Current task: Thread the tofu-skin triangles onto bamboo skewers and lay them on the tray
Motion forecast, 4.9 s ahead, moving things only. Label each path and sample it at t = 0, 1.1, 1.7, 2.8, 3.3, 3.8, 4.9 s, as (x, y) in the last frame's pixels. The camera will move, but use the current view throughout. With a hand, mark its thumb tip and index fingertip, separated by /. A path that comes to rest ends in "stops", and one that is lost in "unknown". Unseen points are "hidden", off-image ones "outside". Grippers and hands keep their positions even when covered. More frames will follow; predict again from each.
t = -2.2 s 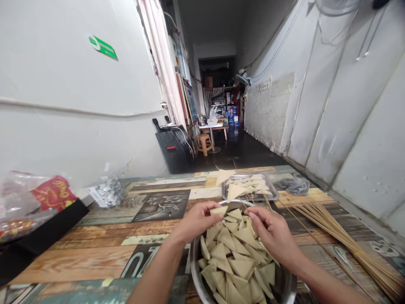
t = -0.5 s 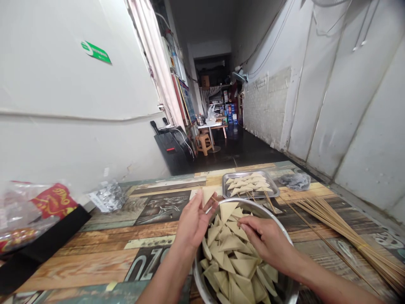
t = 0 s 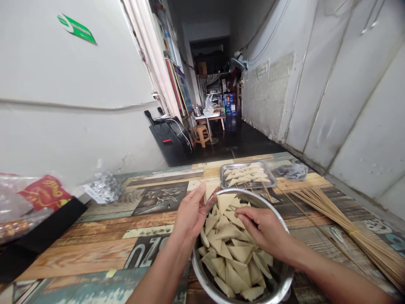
bamboo skewer with tofu-skin triangles: (224, 202) (233, 189) (223, 204) (224, 205) (224, 204) (225, 201) (225, 201)
tofu-skin triangle: (211, 189) (215, 190) (192, 180) (194, 182) (200, 185) stops
left hand: (205, 186)/(209, 184) (214, 190)/(213, 192) (187, 180)/(190, 177) (191, 181)/(194, 180) (197, 182)/(201, 183) (197, 181)/(204, 180) (201, 184)/(203, 183)
right hand: (241, 217)/(233, 217) (247, 206)/(242, 209) (240, 218)/(234, 219) (241, 219)/(235, 221) (241, 219)/(237, 226) (242, 215)/(235, 216) (242, 216)/(233, 213)

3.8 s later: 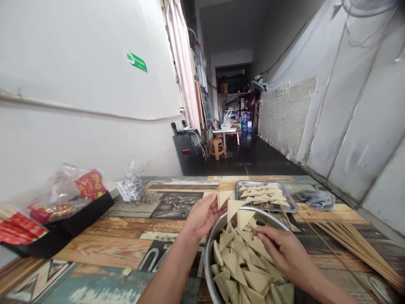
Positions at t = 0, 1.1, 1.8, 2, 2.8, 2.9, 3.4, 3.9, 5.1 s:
tofu-skin triangle: (223, 198) (221, 200) (209, 189) (209, 189) (211, 192) (211, 192) (214, 192) (216, 193) (225, 198)
left hand: (218, 193)/(224, 194) (220, 197)/(222, 197) (206, 190)/(208, 189) (207, 191)/(209, 190) (210, 192)/(211, 190) (210, 192)/(211, 190) (214, 194)/(215, 192) (214, 192)/(216, 192) (219, 194)/(224, 194)

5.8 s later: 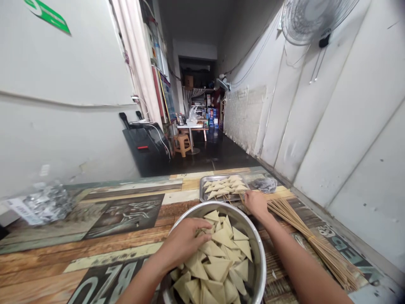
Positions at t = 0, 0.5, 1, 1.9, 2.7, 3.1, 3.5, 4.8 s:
bamboo skewer: (270, 224) (270, 224) (272, 224) (277, 225) (254, 246) (243, 255) (234, 248) (231, 238)
tofu-skin triangle: hidden hidden hidden (220, 226) (201, 203) stops
left hand: (211, 236)/(215, 229) (216, 250)/(221, 232) (217, 242)/(222, 235) (226, 236)/(222, 235) (205, 206)/(203, 192) (200, 202)/(201, 199) (200, 201)/(200, 202) (201, 203)/(203, 202)
right hand: (244, 196)/(247, 198) (268, 199)/(272, 198) unknown

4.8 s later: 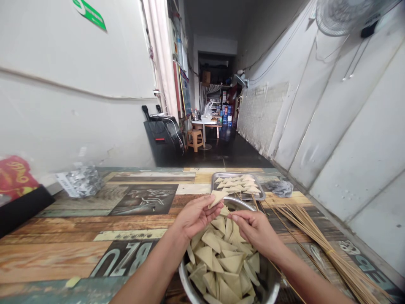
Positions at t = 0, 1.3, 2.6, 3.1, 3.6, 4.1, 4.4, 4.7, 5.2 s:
bamboo skewer: (253, 236) (234, 217) (234, 213) (234, 211) (232, 212) (235, 202) (236, 201) (232, 190) (227, 207)
tofu-skin triangle: (218, 198) (205, 189) (214, 194) (207, 190) (216, 197) (226, 189) (227, 189) (228, 184) (220, 203)
tofu-skin triangle: hidden hidden hidden hidden hidden (219, 239) (222, 228) (218, 208) (195, 188)
left hand: (215, 198)/(217, 197) (203, 188)/(205, 188) (213, 193)/(217, 193) (204, 188)/(208, 187) (213, 193)/(217, 194) (225, 236)/(214, 238) (224, 237)/(227, 229) (221, 208)/(221, 204) (195, 185)/(197, 182)
right hand: (233, 216)/(230, 228) (235, 221)/(233, 232) (237, 218)/(232, 224) (236, 217)/(229, 218) (235, 218)/(227, 219) (240, 208)/(233, 211) (241, 208)/(234, 211) (243, 207)/(235, 208) (241, 219)/(234, 224)

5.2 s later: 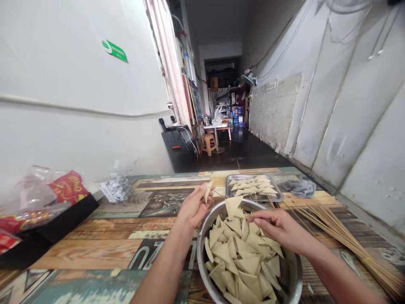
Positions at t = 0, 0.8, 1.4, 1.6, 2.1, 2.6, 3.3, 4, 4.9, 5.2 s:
bamboo skewer: (239, 209) (237, 211) (238, 211) (237, 211) (236, 210) (233, 212) (234, 212) (235, 213) (245, 195) (245, 195)
tofu-skin triangle: (233, 204) (231, 207) (232, 206) (231, 206) (230, 207) (226, 207) (227, 207) (227, 207) (241, 189) (240, 188)
tofu-skin triangle: (208, 191) (204, 187) (205, 187) (205, 187) (208, 188) (206, 189) (210, 190) (214, 194) (233, 177) (233, 176)
left hand: (208, 188)/(210, 185) (202, 187)/(204, 184) (202, 187)/(205, 184) (203, 187)/(205, 184) (206, 188)/(207, 186) (202, 185)/(203, 183) (207, 188)/(207, 187) (212, 190)/(213, 189) (238, 245)/(240, 234) (252, 249)/(256, 245)
right hand: (254, 220)/(248, 226) (252, 222)/(247, 227) (252, 223)/(246, 226) (253, 222)/(246, 227) (250, 222)/(246, 229) (248, 225)/(240, 227) (248, 225)/(240, 224) (249, 227)/(240, 224) (258, 210)/(250, 209) (257, 210)/(250, 210)

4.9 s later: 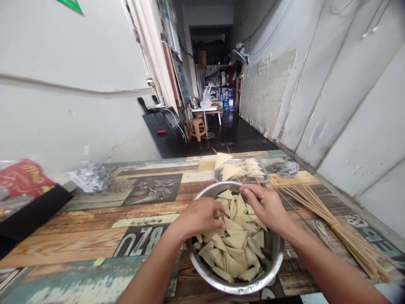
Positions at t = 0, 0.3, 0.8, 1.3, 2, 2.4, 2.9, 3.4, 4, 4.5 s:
bamboo skewer: (234, 177) (234, 177) (234, 178) (233, 180) (231, 180) (233, 179) (221, 194) stops
tofu-skin triangle: (230, 171) (229, 171) (229, 171) (228, 172) (226, 173) (228, 172) (216, 189) stops
tofu-skin triangle: (221, 160) (222, 159) (222, 160) (218, 160) (217, 161) (219, 159) (204, 179) stops
tofu-skin triangle: hidden hidden (233, 229) (205, 176) (201, 176) (207, 174) (191, 168) stops
left hand: (227, 225)/(228, 214) (239, 227)/(243, 223) (230, 234)/(235, 229) (208, 178)/(207, 176) (202, 175)/(204, 170) (204, 174)/(210, 174) (188, 169)/(192, 167) (189, 171)/(189, 165) stops
right hand: (246, 191)/(239, 191) (246, 191)/(238, 192) (246, 191)/(238, 192) (246, 195)/(239, 194) (244, 195)/(238, 194) (245, 194)/(239, 192) (237, 206)/(229, 207) stops

